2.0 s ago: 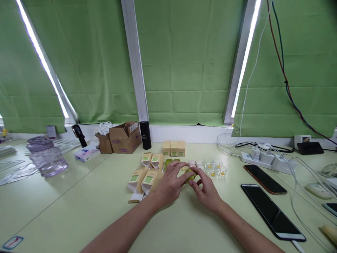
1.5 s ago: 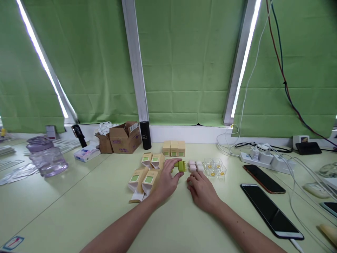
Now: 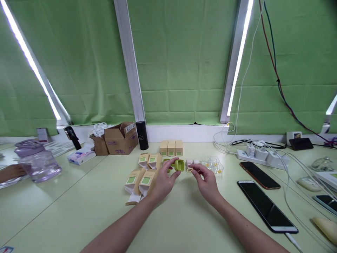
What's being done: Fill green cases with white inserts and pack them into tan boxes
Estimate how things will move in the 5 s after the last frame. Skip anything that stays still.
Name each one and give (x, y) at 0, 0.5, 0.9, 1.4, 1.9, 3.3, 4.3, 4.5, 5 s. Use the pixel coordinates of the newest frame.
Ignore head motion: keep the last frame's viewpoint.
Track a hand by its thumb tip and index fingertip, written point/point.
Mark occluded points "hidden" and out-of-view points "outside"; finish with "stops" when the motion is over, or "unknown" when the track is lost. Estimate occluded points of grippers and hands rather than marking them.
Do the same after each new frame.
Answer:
green case lid: (179, 166) (182, 169) (183, 169) (184, 171) stops
left hand: (179, 171)/(179, 158) (182, 174)/(182, 162) (182, 175)/(183, 162) (184, 178)/(185, 164) (186, 181)/(188, 166) (186, 178)/(186, 163) (185, 170)/(184, 174) stops
right hand: (192, 169)/(188, 167) (195, 165)/(192, 168) (190, 171)/(191, 167) (192, 172)/(188, 171) (192, 174)/(187, 172) (190, 178)/(186, 165) stops

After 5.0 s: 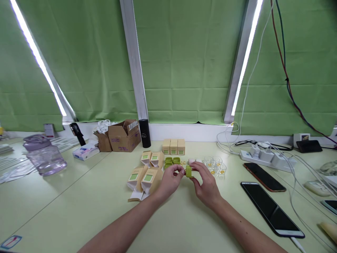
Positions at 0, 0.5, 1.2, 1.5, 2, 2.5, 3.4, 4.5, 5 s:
green case lid: (189, 171) (189, 171) (190, 171) (191, 169) (189, 170) (188, 170) (188, 170) (193, 165) (191, 169)
left hand: (186, 169)/(185, 173) (186, 169)/(185, 172) (185, 168)/(183, 171) (181, 167)/(181, 167) (185, 177)/(187, 163) (185, 176)/(188, 164) (185, 175)/(188, 163) (183, 174)/(185, 161) (184, 177)/(193, 167)
right hand: (194, 176)/(190, 165) (195, 176)/(190, 165) (195, 176)/(190, 165) (195, 175)/(191, 163) (194, 176)/(189, 170) (194, 177)/(186, 170) (194, 176)/(185, 170) (197, 168)/(194, 167) (195, 167)/(194, 172)

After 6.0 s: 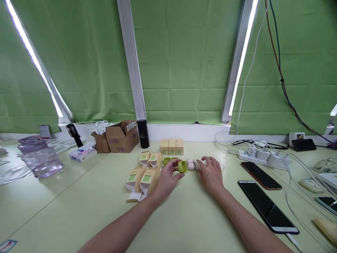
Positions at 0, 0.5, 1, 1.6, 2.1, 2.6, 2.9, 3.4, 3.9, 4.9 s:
white insert: hidden hidden (198, 167) (193, 166) (193, 168) (189, 168) (189, 169) (189, 170) (189, 170) (186, 172)
left hand: (184, 174)/(181, 161) (186, 175)/(181, 160) (184, 172)/(178, 159) (184, 172)/(179, 160) (181, 173)/(178, 160) (182, 174)/(182, 162) (182, 176)/(183, 163) (184, 177)/(185, 164) (186, 176)/(185, 164) (186, 169)/(188, 161)
right hand: (202, 168)/(197, 162) (202, 167)/(200, 164) (198, 163)/(194, 163) (194, 169)/(195, 163) (191, 170)/(191, 164) (190, 169)/(188, 166) (189, 170)/(188, 168) (190, 169)/(188, 170) (188, 168)/(188, 172) (191, 175)/(185, 167)

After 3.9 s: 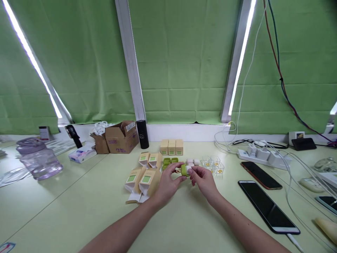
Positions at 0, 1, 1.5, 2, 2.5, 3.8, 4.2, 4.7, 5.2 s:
small gold ring fitting: (179, 170) hidden hidden hidden hidden hidden (186, 172) hidden hidden
white insert: (189, 170) (186, 172) (185, 173) (184, 172) (184, 173) (184, 170) (191, 164) hidden hidden
left hand: (186, 176)/(184, 164) (186, 170)/(188, 161) (186, 171)/(186, 161) (185, 170)/(184, 161) (189, 173)/(187, 162) (186, 171)/(185, 161) (178, 166)/(177, 158) (179, 176)/(192, 167) (183, 174)/(185, 163)
right hand: (188, 168)/(187, 172) (190, 176)/(185, 167) (189, 177)/(183, 167) (188, 176)/(182, 164) (188, 177)/(182, 166) (189, 176)/(186, 164) (191, 167)/(192, 161) (193, 166)/(189, 167) (194, 166)/(191, 172)

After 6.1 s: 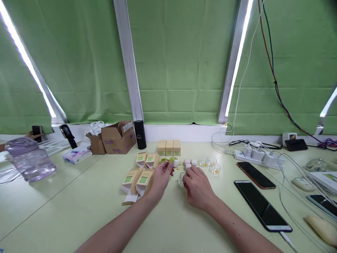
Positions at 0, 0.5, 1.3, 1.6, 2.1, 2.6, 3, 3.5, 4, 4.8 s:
green case lid: (172, 162) (171, 161) (171, 161) (173, 162) (177, 165) (179, 167) (181, 168) (181, 169) stops
small gold ring fitting: hidden hidden hidden hidden (173, 162) (175, 163) (176, 164) (178, 166) (179, 166) (182, 165)
white insert: (176, 163) (176, 162) (175, 163) (176, 164) (180, 168) (182, 170) hidden hidden hidden hidden
clear plastic case base: (182, 179) (182, 184) (188, 168) (187, 170) (185, 173) stops
left hand: (174, 162)/(174, 167) (173, 161)/(173, 167) (172, 161)/(173, 167) (174, 161)/(175, 169) (179, 164)/(179, 169) (181, 167)/(181, 168) (182, 168)/(181, 166) (183, 170)/(183, 167) (184, 172)/(181, 166) (183, 173)/(182, 167)
right hand: (189, 186)/(186, 186) (186, 189)/(182, 173) (193, 166)/(187, 165) (189, 170)/(187, 166) (186, 173)/(187, 168) (186, 173)/(186, 168) (186, 174)/(186, 168) (186, 175)/(185, 168) (183, 178)/(184, 168) (185, 173)/(185, 166)

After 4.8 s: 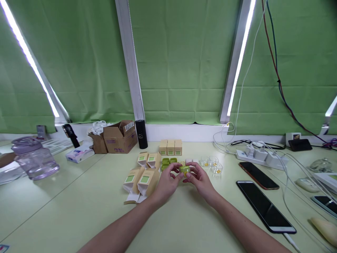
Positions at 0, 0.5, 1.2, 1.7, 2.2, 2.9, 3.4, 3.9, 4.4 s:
green case lid: (184, 169) (185, 168) (186, 168) (184, 170) (182, 176) stops
clear plastic case base: (186, 174) (189, 169) (189, 170) (187, 172) (182, 181) stops
tan box with green label: (146, 181) (146, 181) (146, 181) (146, 181) (146, 181) (146, 181) (152, 180) (155, 179) (179, 157)
left hand: (185, 172)/(183, 166) (182, 170)/(181, 164) (185, 172)/(181, 163) (187, 177)/(183, 165) (182, 182)/(184, 172) (169, 168)/(168, 161) (155, 183)/(150, 178) (153, 185)/(152, 175) (174, 164)/(176, 155)
right hand: (187, 172)/(187, 166) (192, 169)/(189, 164) (191, 170)/(191, 161) (186, 177)/(190, 161) (192, 169)/(195, 161) (194, 168)/(196, 162) (193, 169)/(194, 163) (193, 168)/(194, 163) (189, 170)/(188, 163)

